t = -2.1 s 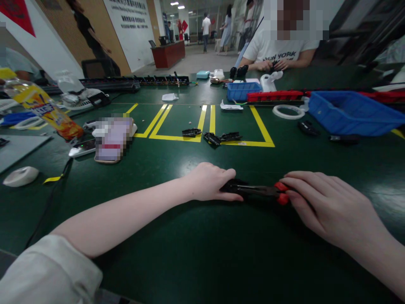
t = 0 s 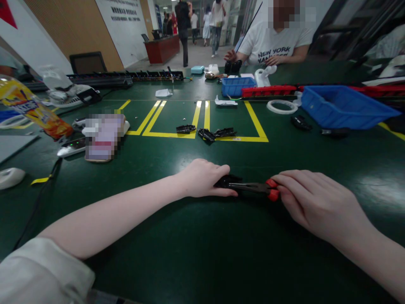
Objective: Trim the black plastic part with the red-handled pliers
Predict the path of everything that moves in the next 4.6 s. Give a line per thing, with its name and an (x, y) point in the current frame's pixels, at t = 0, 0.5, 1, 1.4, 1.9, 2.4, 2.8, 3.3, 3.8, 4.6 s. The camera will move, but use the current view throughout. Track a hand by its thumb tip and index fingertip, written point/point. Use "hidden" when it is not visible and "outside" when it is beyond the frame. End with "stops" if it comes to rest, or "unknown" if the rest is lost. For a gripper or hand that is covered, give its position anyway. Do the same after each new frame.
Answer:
red-handled needle-nose pliers: (266, 189) (268, 189) (268, 190) (268, 191) (269, 191) (269, 191) (270, 191) (271, 192) stops
right hand: (279, 189)/(269, 182) (285, 193)/(271, 181) (286, 197)/(272, 180) (272, 200)/(268, 180) (269, 197)/(271, 182) (270, 198)/(273, 184) (272, 198)/(273, 184) (272, 196)/(276, 183) (275, 196)/(278, 186) (276, 195)/(280, 185)

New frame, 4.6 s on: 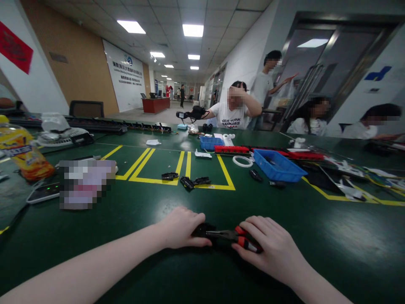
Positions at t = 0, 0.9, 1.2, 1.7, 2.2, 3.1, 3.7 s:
red-handled needle-nose pliers: (235, 237) (235, 231) (234, 228) (234, 228) (230, 231) (226, 233) (226, 234)
left hand: (210, 246)/(198, 228) (211, 244)/(197, 229) (211, 244)/(199, 224) (209, 240)/(203, 219) (208, 239)/(202, 221) (210, 242)/(199, 225) (211, 244)/(200, 226)
right hand: (237, 240)/(239, 230) (236, 234)/(238, 222) (235, 235)/(237, 219) (236, 233)/(238, 217) (233, 237)/(232, 221) (227, 239)/(229, 223) (227, 238)/(229, 225)

